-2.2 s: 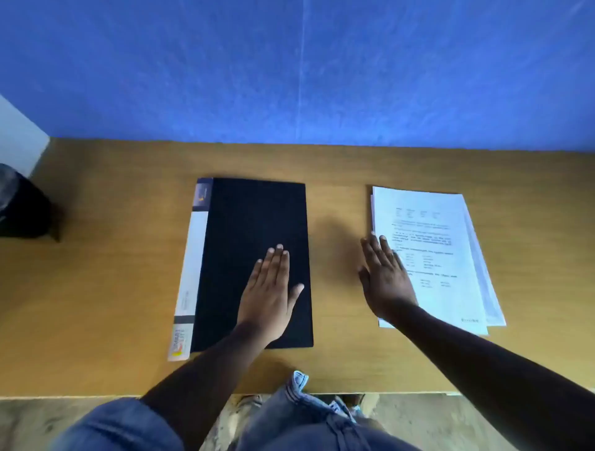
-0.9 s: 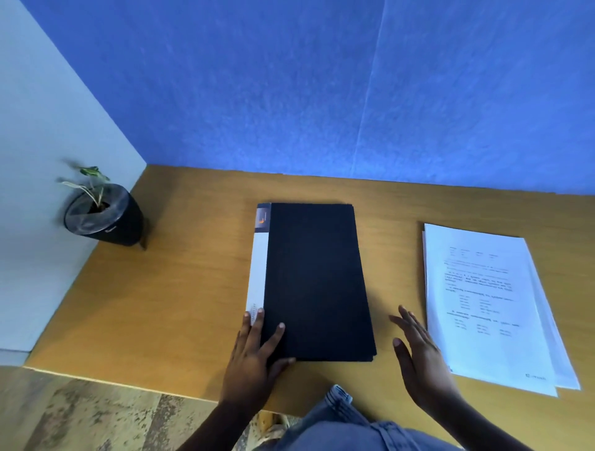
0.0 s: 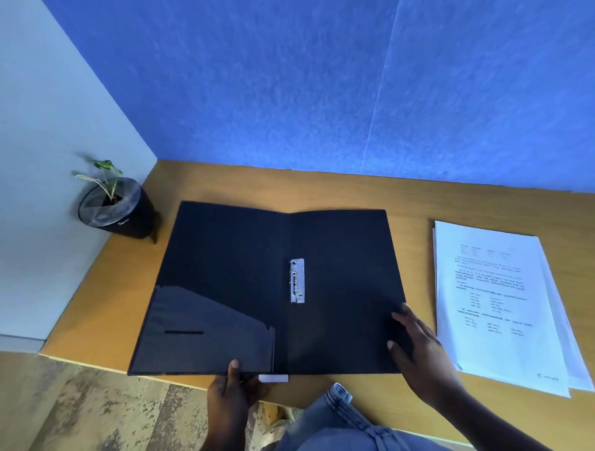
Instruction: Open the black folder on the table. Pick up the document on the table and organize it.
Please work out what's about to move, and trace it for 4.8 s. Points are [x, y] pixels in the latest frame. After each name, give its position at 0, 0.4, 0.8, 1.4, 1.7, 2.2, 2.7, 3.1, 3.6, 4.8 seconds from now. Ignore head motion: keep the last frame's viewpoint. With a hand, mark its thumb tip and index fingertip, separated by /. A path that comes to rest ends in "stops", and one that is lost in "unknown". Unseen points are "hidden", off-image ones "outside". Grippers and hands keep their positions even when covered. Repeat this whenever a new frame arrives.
stack of printed white papers: [500, 302] [500, 302] [500, 302] [500, 302] [500, 302] [500, 302] [500, 302] [492, 302] [493, 305] [398, 285]
left hand: [236, 361]/[247, 368] [229, 358]/[246, 374] [290, 326]/[279, 345] [299, 300]/[280, 300] [301, 298]/[285, 308] [287, 238]/[299, 262] [349, 275]/[350, 280] [460, 315]/[443, 311] [490, 299]/[475, 297] [364, 302]/[360, 283]
right hand: [391, 344]/[393, 315] [388, 350]/[391, 321] [381, 348]/[386, 317] [378, 344]/[384, 313] [378, 346]/[384, 313] [371, 343]/[385, 312] [426, 328]/[432, 302] [549, 347]/[576, 335] [540, 356]/[568, 336] [437, 318]/[427, 299]

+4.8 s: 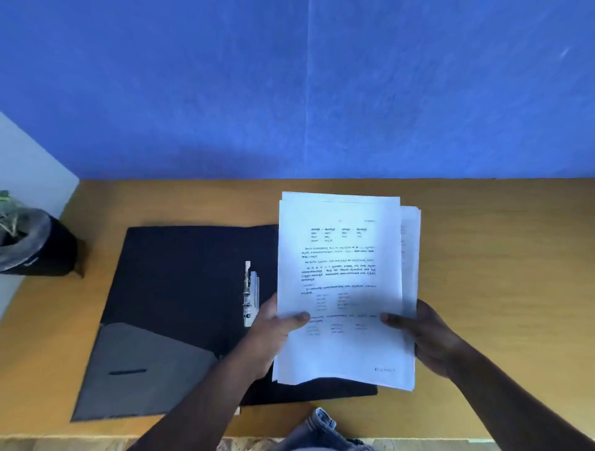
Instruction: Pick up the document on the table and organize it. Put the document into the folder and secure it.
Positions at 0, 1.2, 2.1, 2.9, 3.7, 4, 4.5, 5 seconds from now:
stack of printed white papers: [346, 290] [320, 277] [327, 307] [306, 301] stops
left hand: [311, 316]/[305, 296] [255, 232]/[267, 219] [273, 336]/[276, 338] [254, 325]/[252, 325] [267, 321]/[257, 322] [341, 379]/[350, 342] [344, 374]/[351, 353] [331, 380]/[340, 347]
right hand: [380, 323]/[372, 302] [354, 277]/[352, 247] [365, 293]/[360, 284] [341, 288]/[336, 290] [353, 276]/[355, 264] [346, 238]/[331, 225] [349, 239]/[338, 220] [328, 236]/[322, 221]

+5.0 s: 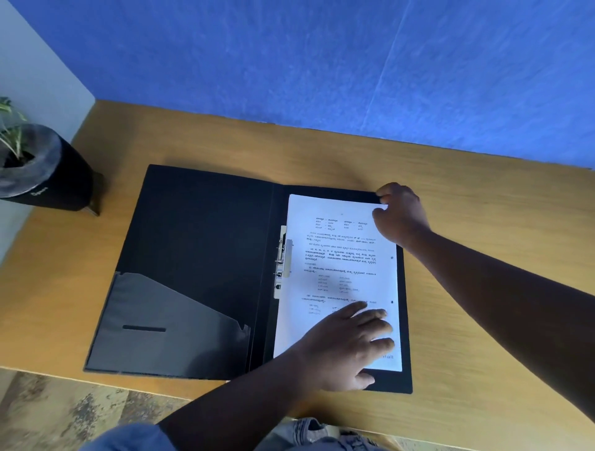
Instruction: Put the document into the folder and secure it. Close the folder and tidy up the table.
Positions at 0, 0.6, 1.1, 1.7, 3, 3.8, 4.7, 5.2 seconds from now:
black folder with white spine: [262, 279] [262, 279] [262, 279] [262, 279] [262, 279] [262, 279] [270, 284] [261, 293]
left hand: [369, 374]/[383, 341] [290, 365]/[304, 322] [298, 362]/[301, 317] [311, 357]/[304, 301] [283, 274]/[277, 275] [279, 297]/[262, 289] [118, 291]/[113, 280] [93, 307]/[90, 280]
right hand: [385, 211]/[378, 192] [318, 206]/[294, 188] [384, 237]/[382, 219] [394, 270]/[386, 252] [392, 276]/[393, 249] [391, 275]/[392, 249] [383, 353]/[379, 333] [353, 343]/[350, 343]

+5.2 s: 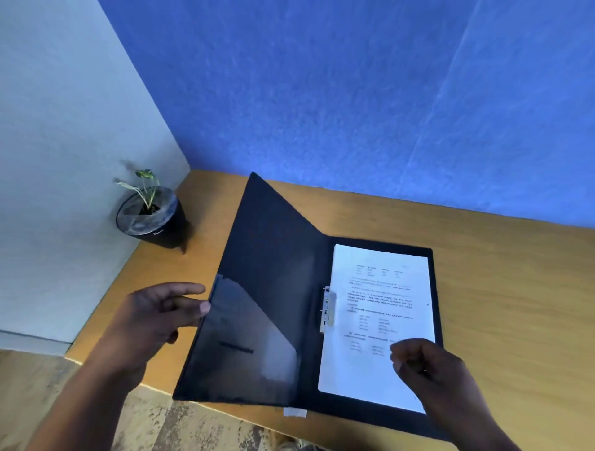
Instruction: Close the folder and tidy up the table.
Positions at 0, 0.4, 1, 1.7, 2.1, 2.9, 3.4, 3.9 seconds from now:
black folder with white spine: [316, 318] [386, 324] [391, 331] [384, 329] [380, 301] [298, 255] [294, 253] [285, 247]
left hand: [208, 309]/[205, 291] [436, 350]/[395, 329] [350, 335]/[346, 330] [346, 318]/[344, 323] [332, 289]/[334, 294] [263, 250]/[254, 255] [264, 262]/[249, 247] [272, 289]/[260, 265]
right hand: [394, 368]/[392, 365] [413, 368]/[413, 344] [445, 386]/[451, 352] [431, 377]/[440, 358] [452, 319]/[438, 307] [351, 266]/[348, 260] [344, 276]/[347, 265] [318, 292]/[334, 267]

